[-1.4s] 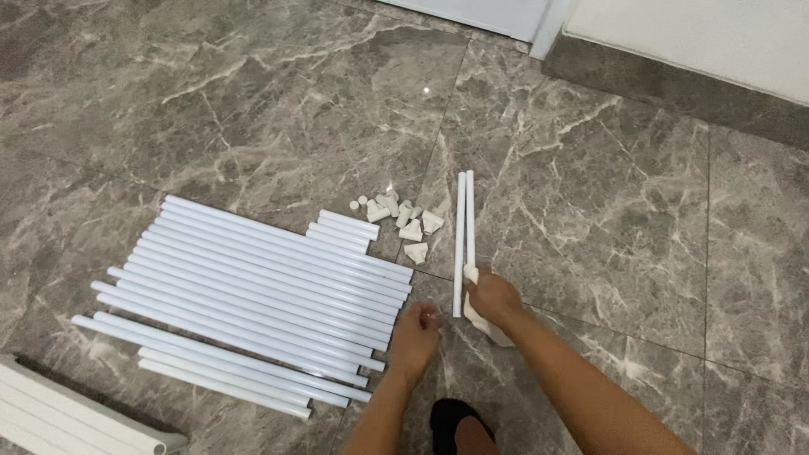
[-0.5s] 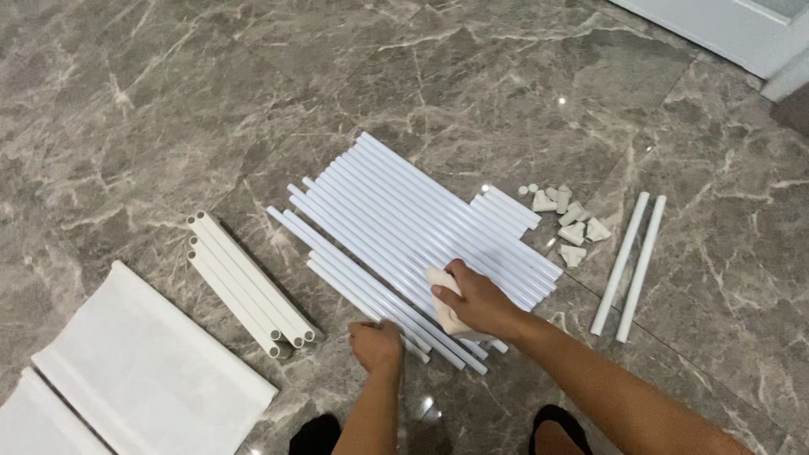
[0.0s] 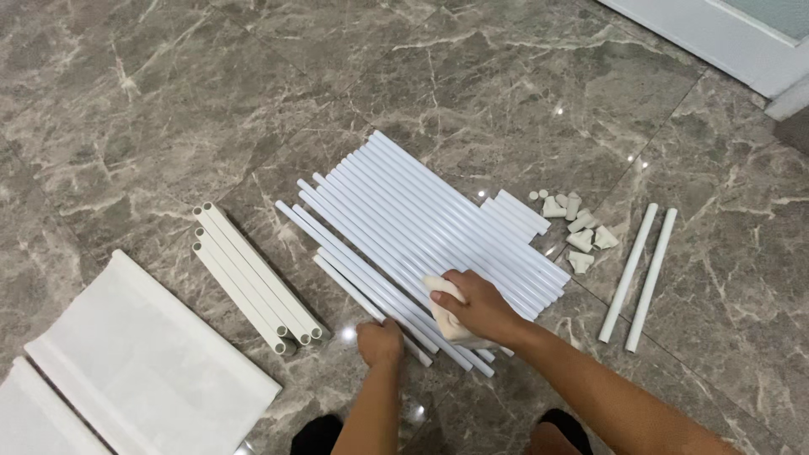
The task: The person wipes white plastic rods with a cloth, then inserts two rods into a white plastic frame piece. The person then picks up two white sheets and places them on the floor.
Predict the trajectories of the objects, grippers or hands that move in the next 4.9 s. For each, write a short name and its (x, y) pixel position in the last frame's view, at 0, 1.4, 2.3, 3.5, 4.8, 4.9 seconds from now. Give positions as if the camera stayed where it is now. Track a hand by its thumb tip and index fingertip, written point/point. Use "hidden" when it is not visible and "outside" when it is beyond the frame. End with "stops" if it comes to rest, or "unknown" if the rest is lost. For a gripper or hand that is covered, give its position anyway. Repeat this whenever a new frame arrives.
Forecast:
cream wiping cloth: (446, 310) (666, 275) (672, 316) (483, 284) (619, 263) (622, 270)
short white plastic rod: (372, 310) (646, 321) (681, 293) (654, 287) stops
short white plastic rod: (378, 301) (378, 301) (378, 301) (380, 298) (620, 297) (625, 296)
left hand: (388, 317)/(376, 326) (617, 343)/(615, 350) (631, 346)/(617, 329) (402, 314)/(385, 316) (581, 327)/(578, 329) (585, 324)/(583, 328)
right hand: (433, 295)/(439, 286) (684, 243)/(668, 246) (660, 320)/(685, 328) (481, 298)/(490, 286) (646, 229)/(644, 242) (649, 239)/(636, 249)

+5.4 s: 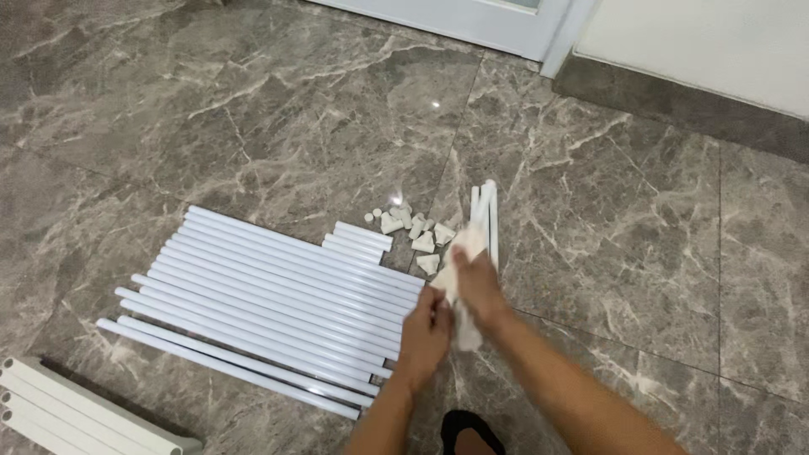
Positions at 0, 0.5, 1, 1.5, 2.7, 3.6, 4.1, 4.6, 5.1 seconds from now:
cream wiping cloth: (463, 272) (496, 281) (507, 284) (495, 283) (322, 330) (475, 251) (479, 268) (512, 269) (518, 295)
short white plastic rod: (460, 263) (498, 243) (507, 255) stops
long white plastic rod: (227, 369) (227, 369) (227, 369) (227, 369) (213, 374) (470, 255) (491, 239) (532, 222) (526, 247)
left hand: (448, 307)/(452, 306) (479, 314)/(469, 303) (467, 321)/(455, 306) (448, 327)/(439, 310) (254, 378)/(244, 387) (432, 328)/(423, 337) (465, 306)/(460, 307) (493, 329)/(488, 317) (481, 330)/(479, 319)
right hand: (459, 234)/(466, 224) (487, 279)/(505, 278) (501, 292)/(518, 289) (499, 290)/(505, 274) (319, 335)/(327, 311) (491, 203)/(497, 206) (485, 226)/(494, 223) (507, 260)/(513, 256) (515, 299)/(532, 299)

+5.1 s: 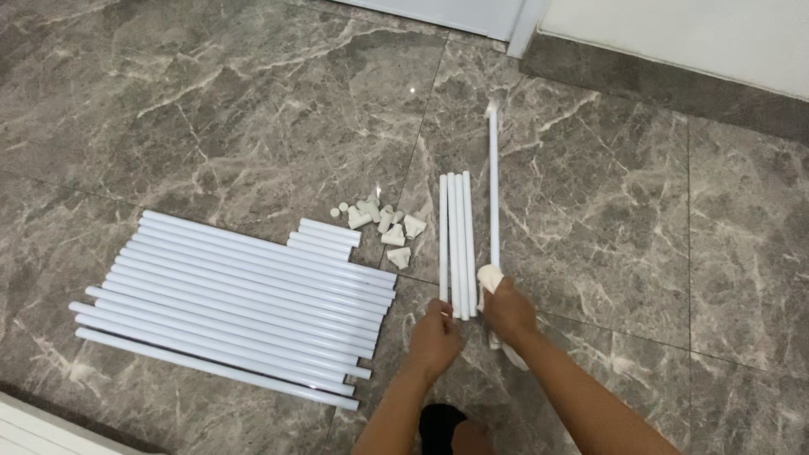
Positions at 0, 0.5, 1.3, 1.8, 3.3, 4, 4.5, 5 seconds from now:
cream wiping cloth: (490, 283) (484, 292) (383, 293) (304, 339) (487, 224) (458, 264) (518, 274) (500, 298)
long white plastic rod: (496, 234) (479, 235) stops
long white plastic rod: (216, 369) (216, 369) (216, 369) (222, 372) (447, 286) (467, 205) (533, 222) (498, 242)
left hand: (452, 322)/(450, 311) (445, 324)/(436, 310) (347, 336)/(338, 334) (271, 372)/(262, 383) (411, 346)/(406, 354) (459, 299)/(451, 299) (476, 335)/(466, 313) (459, 331)/(449, 307)
right hand: (487, 287)/(504, 286) (484, 301)/(495, 295) (386, 300)/(393, 279) (315, 346)/(313, 331) (479, 195)/(476, 207) (450, 253)/(457, 252) (507, 284)/(523, 281) (500, 308)/(514, 303)

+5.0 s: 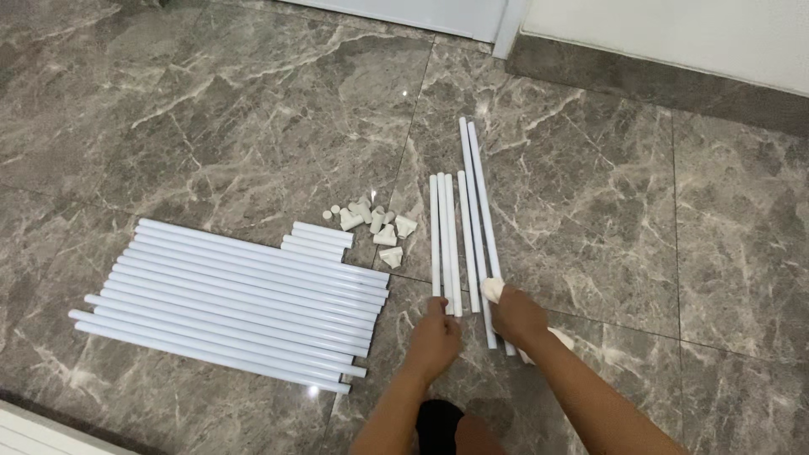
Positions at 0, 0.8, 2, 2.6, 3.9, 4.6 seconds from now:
cream wiping cloth: (493, 292) (472, 295) (312, 337) (359, 269) (485, 262) (495, 291)
long white plastic rod: (489, 238) (469, 236) stops
long white plastic rod: (212, 358) (212, 358) (213, 366) (349, 245) (493, 210) (491, 240)
left hand: (452, 324)/(443, 301) (433, 331)/(424, 309) (269, 370)/(267, 382) (348, 312)/(344, 319) (465, 328)/(447, 314) (448, 326)/(436, 312)
right hand: (493, 302)/(506, 298) (482, 307)/(480, 277) (312, 347)/(323, 331) (340, 249)/(368, 235) (475, 268)/(498, 267) (492, 300)/(508, 295)

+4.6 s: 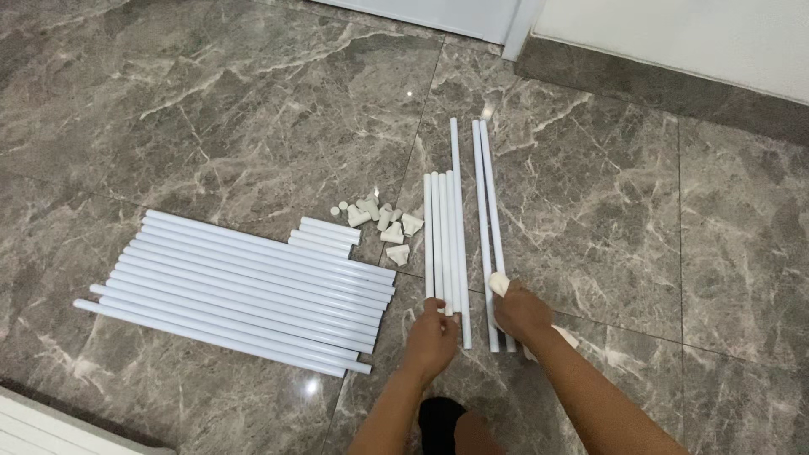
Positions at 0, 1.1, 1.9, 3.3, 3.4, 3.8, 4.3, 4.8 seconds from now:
cream wiping cloth: (499, 287) (451, 277) (329, 315) (431, 248) (430, 307) (431, 312) (501, 280) (493, 280)
long white plastic rod: (497, 236) (476, 232) stops
long white plastic rod: (209, 337) (209, 337) (194, 341) (426, 189) (403, 218) (365, 197) (498, 234) (490, 238)
left hand: (454, 319)/(442, 305) (362, 328)/(350, 327) (270, 354)/(264, 367) (409, 258)/(407, 258) (412, 234)/(410, 242) (376, 205)/(372, 215) (441, 263)/(426, 256) (438, 287)/(424, 280)
right hand: (497, 295)/(512, 291) (452, 288)/(463, 266) (329, 323)/(342, 311) (420, 242)/(431, 238) (419, 267)/(431, 260) (420, 316)/(441, 285) (498, 280)/(511, 280) (490, 282)/(502, 279)

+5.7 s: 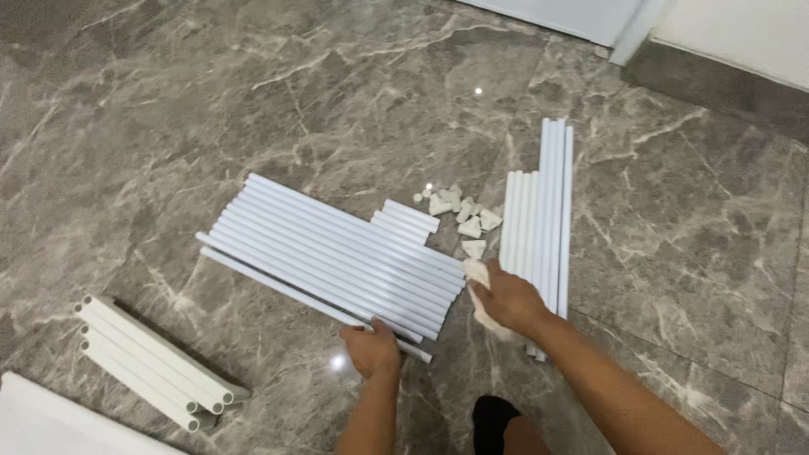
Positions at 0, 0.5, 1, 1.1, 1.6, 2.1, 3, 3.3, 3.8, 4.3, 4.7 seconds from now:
cream wiping cloth: (479, 288) (446, 299) (467, 259) (524, 236) (517, 271) (559, 289) (573, 300) (568, 287) (455, 291) (438, 296) (454, 271)
long white plastic rod: (316, 305) (296, 303) (481, 223) (519, 247) (542, 228) (581, 236) (578, 258) (577, 256) (579, 247) stops
long white plastic rod: (310, 287) (310, 287) (310, 287) (310, 287) (310, 287) (310, 287) (310, 287) (310, 287) (313, 290) (292, 292) (398, 193)
left hand: (375, 320)/(359, 329) (342, 323)/(333, 329) (453, 299)/(450, 302) (459, 317)/(458, 321) (495, 292)/(497, 296) (552, 330)/(538, 321) (520, 332)/(514, 319) (499, 331)/(493, 318) (379, 320)/(366, 330) (352, 319)/(344, 333) (407, 276)/(405, 274)
right hand: (474, 282)/(494, 262) (437, 296)/(454, 281) (468, 221)/(494, 216) (539, 208)/(546, 210) (521, 225)/(520, 227) (552, 276)/(575, 278) (576, 309)/(580, 305) (574, 297)/(584, 293) (451, 288)/(465, 278) (436, 296)/(451, 284) (455, 246)/(456, 233)

